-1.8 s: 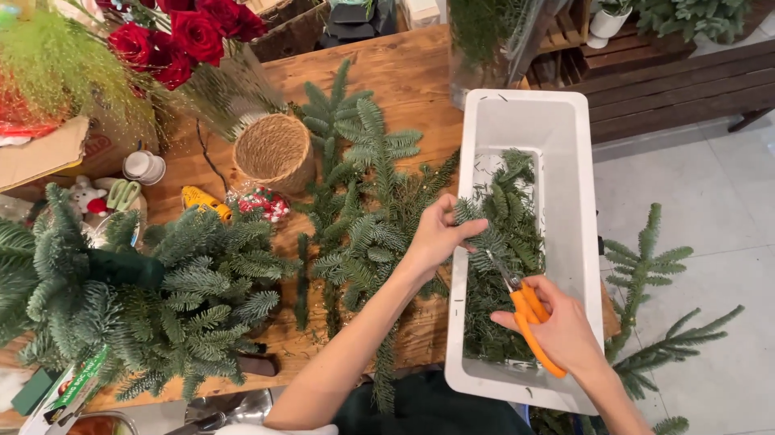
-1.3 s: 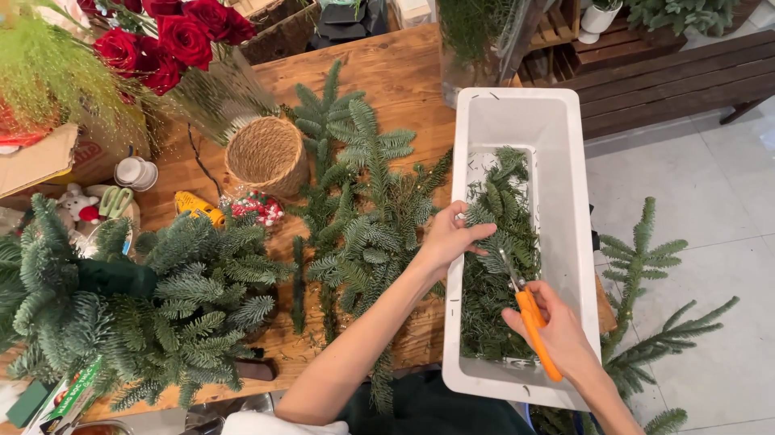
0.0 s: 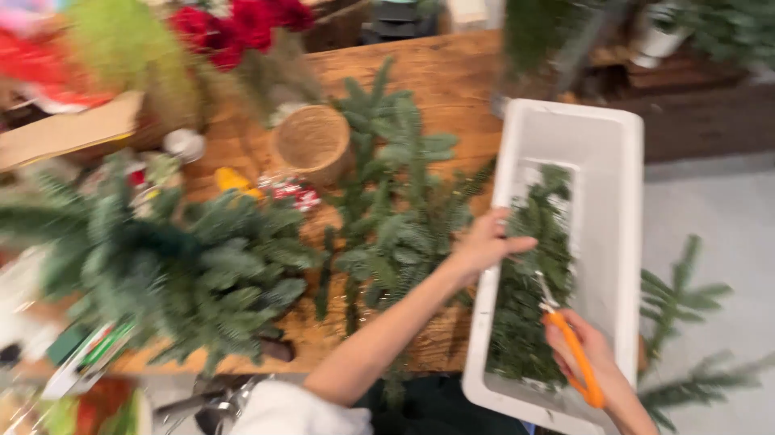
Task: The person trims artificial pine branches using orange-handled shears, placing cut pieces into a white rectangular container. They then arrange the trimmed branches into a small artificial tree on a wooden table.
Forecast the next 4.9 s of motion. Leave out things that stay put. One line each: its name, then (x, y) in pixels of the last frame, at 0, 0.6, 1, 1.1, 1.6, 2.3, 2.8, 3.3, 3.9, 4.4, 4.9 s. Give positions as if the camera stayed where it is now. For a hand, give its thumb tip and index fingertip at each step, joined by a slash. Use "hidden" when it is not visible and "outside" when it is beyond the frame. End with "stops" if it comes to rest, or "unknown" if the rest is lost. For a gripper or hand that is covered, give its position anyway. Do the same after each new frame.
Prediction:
orange-handled shears: (564, 338) (405, 296) (373, 271) (366, 265) stops
small pine tree: (170, 268) (170, 268) (170, 268) (170, 268) (170, 268) (177, 272) (209, 254) (216, 257) (216, 260) (223, 255) (224, 259)
small pine sprig: (521, 230) (409, 216) (347, 284) (351, 292) (254, 251) (172, 239) (147, 243) (148, 247) (151, 250) (140, 252) (164, 245)
left hand: (534, 243)/(516, 211) (424, 227)/(416, 201) (331, 307)/(337, 260) (333, 315)/(334, 265) (44, 366)/(46, 346) (136, 271)/(127, 239) (150, 260)/(145, 240) (148, 259)/(143, 245) (139, 262)/(141, 255) (153, 264)/(145, 243) (143, 251)/(139, 250)
right hand: (546, 327)/(544, 329) (400, 302)/(407, 258) (368, 251)/(346, 267) (356, 268)/(340, 266) (263, 265)/(254, 242) (169, 257)/(192, 268) (166, 253)/(177, 266) (171, 259)/(169, 257) (176, 266)/(167, 265) (166, 270)/(157, 271) (172, 272)/(180, 236)

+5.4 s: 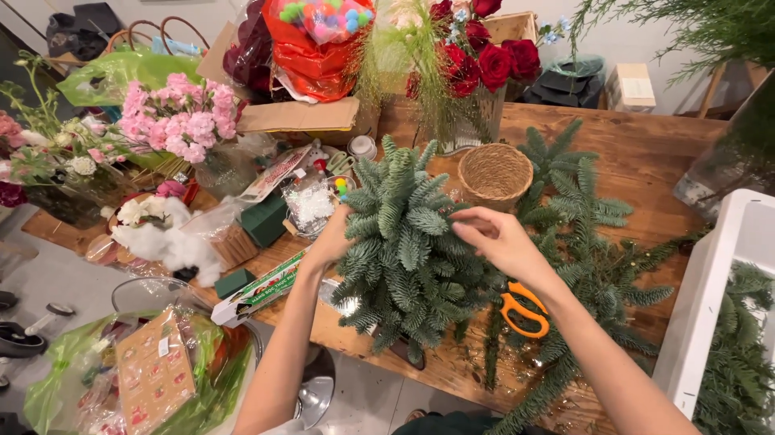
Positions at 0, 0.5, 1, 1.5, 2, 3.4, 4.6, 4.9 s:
orange-handled shears: (522, 307) (535, 299) (559, 315) outside outside (594, 350) outside outside
small pine tree: (403, 251) (418, 243) stops
small pine sprig: hidden hidden hidden hidden (532, 252) (546, 278) outside outside
slender pine branch: hidden (520, 262) (520, 262) (525, 270) (559, 285) (570, 283) (562, 284) (562, 284)
left hand: (360, 232)/(355, 216) (353, 252)/(360, 259) (574, 303)/(578, 303) (555, 300)/(536, 284) (561, 263)/(559, 251) (566, 281)/(525, 273) outside/(764, 318) outside/(774, 323)
right hand: (458, 223)/(454, 213) (545, 321)/(529, 294) (582, 331)/(577, 305) outside (774, 402)/(757, 380) (591, 314)/(561, 345) (760, 422)/outside (773, 424)/outside

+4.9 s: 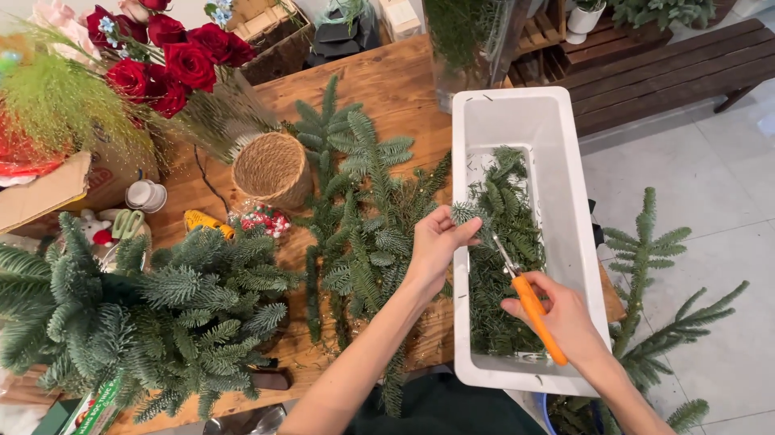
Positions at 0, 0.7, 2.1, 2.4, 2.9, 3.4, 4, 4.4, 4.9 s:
orange-handled shears: (530, 302) (531, 303) (506, 293) (507, 293) (514, 298) (522, 295) (503, 264) (413, 288) (319, 314)
small pine sprig: (469, 217) (470, 219) (424, 212) (435, 216) (444, 217) (447, 220) (420, 224) (321, 271) (290, 356)
left hand: (480, 221)/(470, 223) (482, 227)/(471, 224) (436, 217)/(421, 226) (448, 219)/(435, 225) (458, 217)/(438, 229) (460, 222)/(448, 229) (433, 221)/(413, 239) (309, 286)/(310, 248) (271, 350)/(267, 345)
right hand: (501, 303)/(509, 294) (520, 290)/(499, 301) (482, 286)/(481, 291) (484, 281)/(479, 289) (489, 288)/(485, 291) (500, 280)/(495, 288) (465, 266)/(479, 251) (330, 304)/(324, 290) (287, 368)/(259, 322)

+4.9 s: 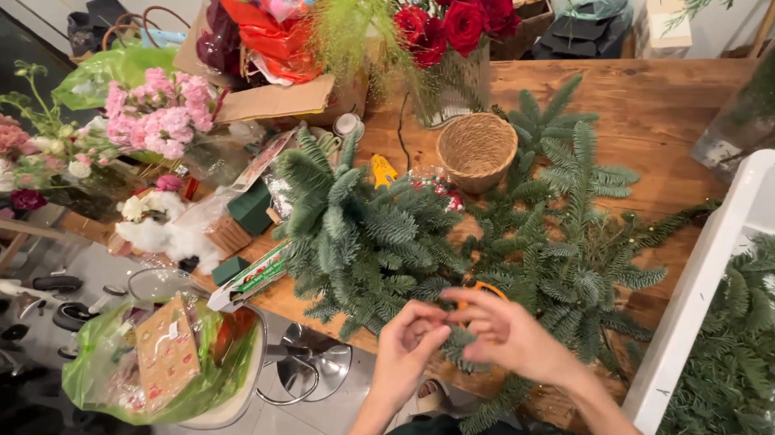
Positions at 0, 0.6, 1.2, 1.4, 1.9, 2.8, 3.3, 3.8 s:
small pine tree: (363, 239) (363, 239) (340, 244) stops
small pine sprig: (463, 344) (434, 225) (369, 210) (365, 205) (369, 214) (358, 209) (372, 212) (369, 219)
left hand: (447, 329)/(445, 321) (268, 276)/(274, 273) (289, 227)/(287, 203) (287, 242)/(288, 203) (308, 249)/(289, 186) (304, 229)/(309, 208) (312, 241)/(300, 202) (306, 220)/(310, 197)
right hand: (459, 355)/(442, 296) (412, 238)/(403, 227) (357, 231)/(360, 215) (356, 232)/(360, 197) (369, 229)/(361, 194) (346, 215)/(348, 189) (365, 224)/(359, 204) (358, 226)/(361, 213)

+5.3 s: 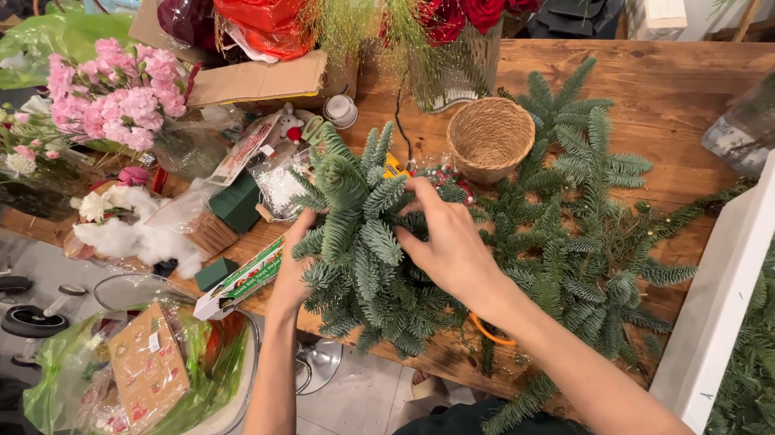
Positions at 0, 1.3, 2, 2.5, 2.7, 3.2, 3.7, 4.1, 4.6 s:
small pine tree: (373, 254) (372, 254) (378, 256) (379, 247) (377, 253) (395, 237) (405, 223) (396, 233) (390, 229)
small pine sprig: (412, 222) (400, 219) (401, 199) (396, 190) (382, 194) hidden hidden hidden hidden
left hand: (329, 229)/(326, 202) (342, 227)/(346, 203) (352, 251)/(342, 220) (349, 251)/(342, 217) (336, 249)/(329, 210) (298, 332)/(300, 314) (370, 318)/(366, 294) (358, 310)/(360, 296) (342, 257)/(348, 241)
right hand: (402, 236)/(403, 190) (388, 230)/(384, 196) (422, 240)/(399, 219) (409, 234)/(404, 229) (399, 261)/(397, 209) (494, 314)/(476, 311) (458, 297)/(471, 274) (445, 313)/(454, 284) (416, 337)/(415, 342)

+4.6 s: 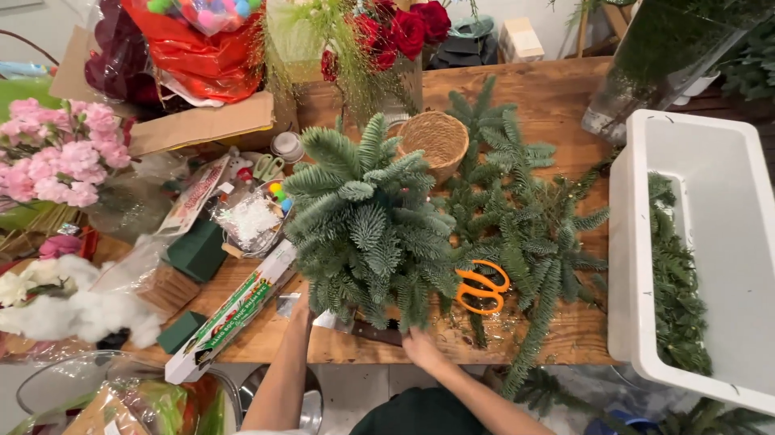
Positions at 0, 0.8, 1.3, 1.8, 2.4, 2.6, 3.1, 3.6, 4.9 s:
orange-handled shears: (477, 285) (494, 296) (721, 268) (758, 284) outside (768, 274) (633, 238) (659, 235) (634, 211)
slender pine branch: (509, 242) (509, 242) (518, 224) (589, 230) (698, 218) stops
large pine branch: (541, 227) (541, 227) (541, 227) (541, 227) (549, 231) (544, 230) (533, 227) (530, 227) (536, 209)
left hand: (324, 275)/(325, 260) (407, 375)/(413, 373) (523, 236)/(505, 246) (528, 210)/(529, 213) (591, 257)/(575, 228) (584, 226)/(574, 222) (549, 210)/(542, 210) (531, 199)/(525, 201) (592, 250)/(556, 233)
right hand: (409, 336)/(408, 342) (505, 306)/(492, 279) (719, 302)/(688, 246) (746, 311)/(715, 269) (768, 283)/(736, 275) (739, 285)/(721, 253) (630, 255)/(620, 220) (650, 252)/(637, 227) (621, 228)/(612, 212)

